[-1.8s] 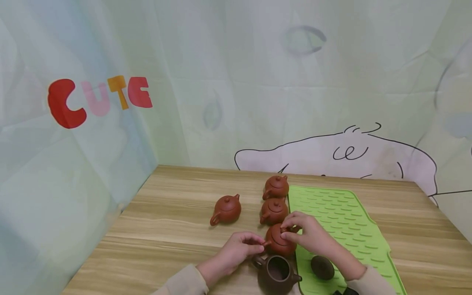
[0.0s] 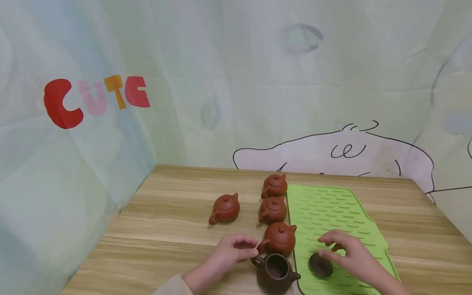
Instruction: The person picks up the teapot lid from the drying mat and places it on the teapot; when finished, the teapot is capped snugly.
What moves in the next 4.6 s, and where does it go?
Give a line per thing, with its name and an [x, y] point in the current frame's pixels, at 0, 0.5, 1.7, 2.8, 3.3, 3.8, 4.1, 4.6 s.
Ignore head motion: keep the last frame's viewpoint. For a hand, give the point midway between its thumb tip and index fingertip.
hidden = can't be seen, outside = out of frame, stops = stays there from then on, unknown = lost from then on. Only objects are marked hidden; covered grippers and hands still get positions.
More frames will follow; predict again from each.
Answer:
dark brown teapot lid: [321, 265] [321, 265] [320, 265] [306, 253] [289, 258] [280, 262] [277, 265] [276, 265]
right hand: [307, 245] [309, 255] [308, 261] [295, 250] [280, 254] [269, 260] [267, 263] [265, 264]

